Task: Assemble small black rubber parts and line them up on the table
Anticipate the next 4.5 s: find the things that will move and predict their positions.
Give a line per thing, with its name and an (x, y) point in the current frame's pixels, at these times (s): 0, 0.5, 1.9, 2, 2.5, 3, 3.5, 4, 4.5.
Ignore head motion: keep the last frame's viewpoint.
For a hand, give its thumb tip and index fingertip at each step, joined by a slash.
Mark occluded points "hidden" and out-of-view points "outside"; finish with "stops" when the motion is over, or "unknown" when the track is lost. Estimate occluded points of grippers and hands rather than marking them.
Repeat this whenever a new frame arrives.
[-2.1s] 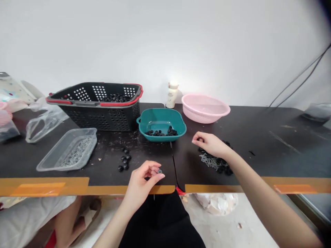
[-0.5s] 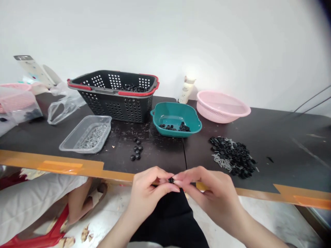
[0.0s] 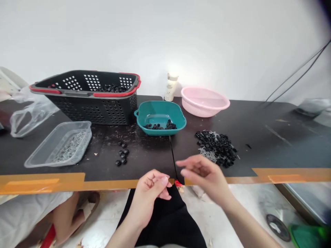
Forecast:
small black rubber wheel: (158, 177) (160, 172) (164, 170) (164, 170) (164, 173) (164, 174) (165, 180) (167, 183) (168, 187)
black ring-shaped part: hidden hidden (167, 167) (166, 167) (165, 171) (165, 174) (165, 180) (167, 182) hidden
left hand: (168, 176)/(167, 181) (167, 171)/(163, 168) (170, 172)/(163, 172) (171, 172)/(163, 172) (175, 178)/(161, 176) (179, 179)/(161, 172) (168, 177)/(166, 173) (170, 183)/(165, 177) (171, 190)/(169, 179)
right hand: (182, 168)/(182, 163) (198, 140)/(199, 142) (169, 172)/(165, 164) (170, 173)/(166, 164) (169, 174)/(163, 166) (166, 176)/(162, 162) (167, 184)/(164, 179) (167, 184)/(166, 197) (167, 187)/(165, 198)

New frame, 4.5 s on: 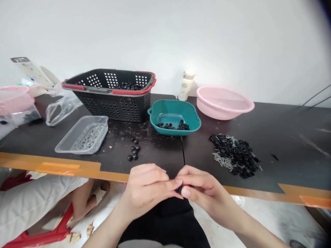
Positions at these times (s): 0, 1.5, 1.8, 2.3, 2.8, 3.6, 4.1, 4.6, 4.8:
small black rubber wheel: (179, 189) (140, 160) stops
small black rubber wheel: hidden hidden hidden hidden (168, 164) (173, 170) (173, 175) (167, 168) (169, 168)
black ring-shaped part: hidden hidden (186, 159) (191, 160) (191, 160) (191, 160) (191, 160) (191, 160) (178, 156)
small metal pin: hidden hidden hidden hidden hidden (181, 167) (177, 168) (173, 168) (172, 168)
left hand: (182, 193)/(180, 182) (164, 120)/(164, 120) (172, 123)/(170, 120) (186, 142)/(179, 143) (171, 167)/(174, 164) (177, 174)/(180, 166) (177, 176)/(185, 174) (170, 172)/(173, 166) (172, 171)/(170, 164)
right hand: (179, 189)/(175, 200) (203, 142)/(205, 143) (186, 161)/(182, 157) (204, 138)/(206, 138) (204, 141)/(206, 141) (183, 165)/(180, 166) (180, 173)/(174, 175) (193, 161)/(192, 149) (190, 161)/(187, 155)

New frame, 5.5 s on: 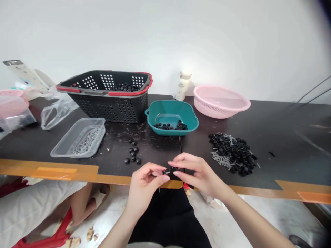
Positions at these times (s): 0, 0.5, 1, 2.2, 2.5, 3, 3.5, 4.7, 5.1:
small black rubber wheel: (163, 172) (172, 180) (172, 181) (171, 186) (173, 188) (174, 186) (174, 191) hidden hidden
black ring-shaped part: (173, 169) (176, 182) (175, 180) (171, 185) (173, 189) (174, 186) (175, 191) hidden hidden
left hand: (168, 175)/(165, 172) (177, 184)/(173, 182) (178, 185)/(170, 183) (190, 210)/(165, 183) (190, 215)/(173, 182) (173, 185)/(175, 182) (179, 192)/(175, 183) (177, 182)/(181, 177) (156, 173)/(158, 172)
right hand: (176, 174)/(166, 167) (178, 185)/(173, 180) (175, 188)/(176, 182) (174, 195)/(170, 182) (177, 196)/(171, 184) (175, 191)/(175, 186) (177, 195)/(173, 192) (175, 183)/(172, 188) (190, 172)/(185, 164)

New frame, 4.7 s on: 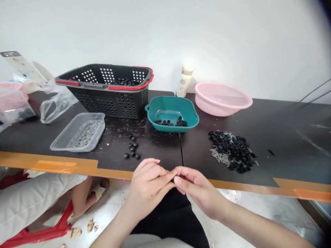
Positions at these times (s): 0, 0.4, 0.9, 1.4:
left hand: (176, 177)/(180, 172) (155, 168)/(157, 167) (145, 162)/(139, 166) (146, 162)/(144, 162)
right hand: (173, 178)/(171, 183) (189, 168)/(184, 161) (216, 143)/(216, 147) (208, 145)/(208, 148)

